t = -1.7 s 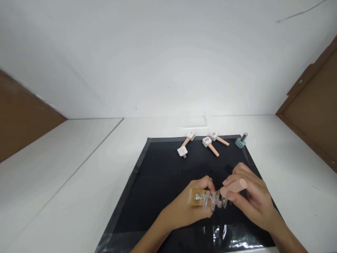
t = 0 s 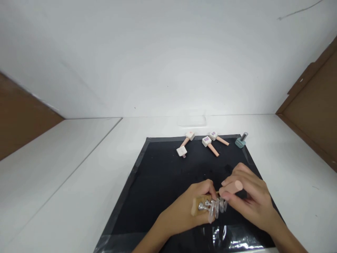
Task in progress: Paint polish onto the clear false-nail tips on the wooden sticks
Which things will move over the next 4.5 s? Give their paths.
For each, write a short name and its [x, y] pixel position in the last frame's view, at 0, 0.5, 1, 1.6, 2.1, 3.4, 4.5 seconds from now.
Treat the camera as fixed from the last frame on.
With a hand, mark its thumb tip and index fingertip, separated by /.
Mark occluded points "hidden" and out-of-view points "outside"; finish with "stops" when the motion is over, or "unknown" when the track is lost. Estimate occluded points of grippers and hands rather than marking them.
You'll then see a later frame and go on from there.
wooden holder with clear false-nail tips: [209, 207] [208, 202] [211, 206] [214, 208] [213, 207] [213, 214] [214, 217]
peach nail polish brush cap: [231, 189] [236, 184] [251, 179] [251, 202] [253, 203] [250, 203] [247, 202]
left hand: [217, 217]/[212, 205] [217, 214]/[208, 204] [218, 215]/[209, 206] [218, 213]/[211, 205] [219, 214]/[210, 204] [215, 228]/[209, 212] [222, 236]/[213, 219]
right hand: [222, 190]/[223, 193] [231, 189]/[226, 192] [250, 185]/[240, 188] [245, 208]/[241, 211] [246, 208]/[243, 212] [244, 206]/[239, 212] [237, 198]/[242, 213]

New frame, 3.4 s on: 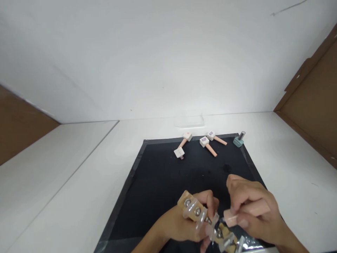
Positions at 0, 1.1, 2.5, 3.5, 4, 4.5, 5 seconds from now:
wooden holder with clear false-nail tips: [209, 222] [210, 224] [214, 227] [214, 223] [214, 222] [210, 217] [209, 212]
peach nail polish brush cap: [246, 212] [243, 210] [242, 201] [241, 211] [240, 199] [247, 207] [250, 202]
left hand: [211, 239]/[205, 219] [219, 245]/[210, 227] [216, 246]/[216, 227] [217, 246]/[214, 224] [218, 245]/[214, 224] [217, 242]/[209, 218] [214, 224]/[208, 210]
right hand: [239, 217]/[236, 221] [232, 207]/[239, 222] [226, 193]/[238, 216] [226, 200]/[239, 222] [225, 193]/[238, 216] [228, 197]/[239, 216] [240, 206]/[237, 216]

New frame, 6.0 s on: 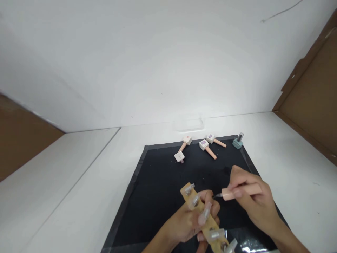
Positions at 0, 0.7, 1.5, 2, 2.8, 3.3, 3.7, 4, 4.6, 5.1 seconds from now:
wooden holder with clear false-nail tips: [206, 219] [206, 222] [199, 213] [186, 196] [197, 190] [190, 198] stops
peach nail polish brush cap: [241, 191] [233, 193] [236, 198] [223, 177] [223, 171] [223, 174] [218, 192] [216, 197] [205, 194] [210, 191]
white square uncapped nail polish bottle: [180, 157] [180, 157] [180, 157] [180, 157] [180, 157] [177, 155] [183, 167] [186, 170] [187, 172] [192, 174]
left hand: [207, 220]/[200, 212] [212, 213]/[206, 207] [218, 218]/[203, 206] [198, 187]/[194, 183] [169, 170]/[166, 156] [174, 164]/[173, 158] [182, 178]/[171, 174] [185, 185]/[176, 177] [184, 189]/[177, 177] [188, 194]/[178, 181]
right hand: [232, 194]/[231, 202] [226, 185]/[225, 193] [223, 193]/[225, 203] [209, 190]/[213, 176] [209, 183]/[219, 167] [216, 190]/[218, 169] [211, 187]/[208, 186] [205, 196]/[210, 196] [205, 197]/[195, 202] [207, 189]/[202, 194]

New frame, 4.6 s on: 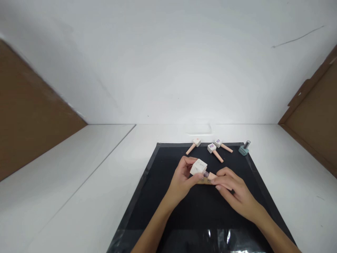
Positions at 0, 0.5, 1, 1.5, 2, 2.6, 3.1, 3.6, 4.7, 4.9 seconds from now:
peach nail polish brush cap: [220, 181] [223, 179] [216, 182] [220, 178] [214, 179] [221, 181] [221, 176] [216, 174] [223, 172] [233, 171]
white square uncapped nail polish bottle: [199, 168] [204, 170] [200, 170] [200, 168] [200, 168] [200, 167] [201, 167] [200, 166] [198, 164] [190, 158]
left hand: [204, 173]/[196, 166] [209, 177]/[197, 169] [204, 175]/[196, 170] [204, 171]/[195, 169] [206, 171]/[198, 170] [206, 167]/[198, 166] [206, 170]/[199, 166] [204, 170]/[195, 166] [199, 167]/[191, 163] [194, 160]/[186, 153]
right hand: [218, 183]/[211, 185] [221, 176]/[217, 181] [215, 184]/[213, 192] [223, 181]/[214, 183] [217, 183]/[210, 185] [220, 181]/[209, 182] [219, 173]/[212, 175] [219, 180]/[208, 169] [225, 168]/[215, 168] [237, 169]/[226, 167]

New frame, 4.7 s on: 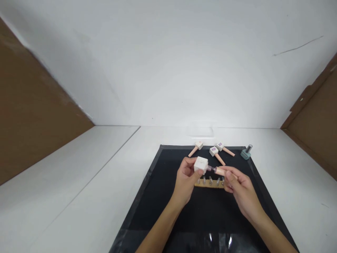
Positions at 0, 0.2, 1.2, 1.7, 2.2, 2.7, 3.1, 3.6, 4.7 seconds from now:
wooden holder with clear false-nail tips: [211, 183] [211, 183] [211, 183] [211, 183] [211, 183] [211, 183] [211, 183] [213, 180] [203, 183]
peach nail polish brush cap: [225, 174] [235, 173] [247, 168] [251, 165] [251, 164] [252, 165] [252, 164] [247, 162] [231, 164]
white square uncapped nail polish bottle: [201, 165] [193, 160] [192, 172] [192, 171] [189, 162] [195, 157] stops
left hand: [203, 168]/[195, 164] [197, 162]/[189, 155] [190, 182]/[194, 173] [190, 181]/[193, 171] [187, 165]/[195, 162] [191, 158]/[200, 157] [186, 163]/[197, 153] [207, 184]/[208, 169] [221, 180]/[216, 182]
right hand: [227, 170]/[217, 170] [239, 170]/[228, 169] [253, 166]/[240, 165] [256, 162]/[244, 161] [256, 161]/[246, 161] [257, 162]/[246, 161] [256, 160]/[245, 160] [242, 163]/[241, 155] [233, 166]/[226, 159]

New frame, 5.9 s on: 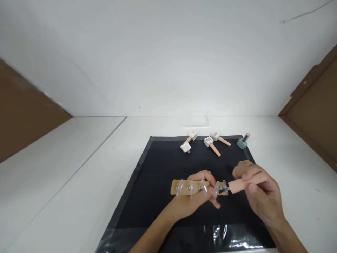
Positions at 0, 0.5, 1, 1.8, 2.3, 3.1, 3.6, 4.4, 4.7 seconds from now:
wooden holder with clear false-nail tips: [200, 188] [201, 192] [202, 193] [202, 195] [203, 197] [207, 201] [207, 202] [207, 203] [208, 205]
peach nail polish brush cap: [247, 182] [244, 189] [242, 176] [247, 185] [242, 189] [242, 185] [246, 185] [247, 191] [249, 186]
left hand: [218, 189]/[212, 190] [224, 192]/[214, 196] [225, 202]/[215, 195] [224, 202]/[215, 199] [220, 201]/[215, 201] [218, 204]/[217, 206] stops
right hand: [247, 184]/[242, 188] [242, 188]/[238, 196] [245, 172]/[237, 175] [241, 180]/[242, 186] [233, 183]/[242, 194] [231, 177]/[244, 195] [233, 176]/[246, 193] [233, 182]/[245, 196] [238, 180]/[245, 193]

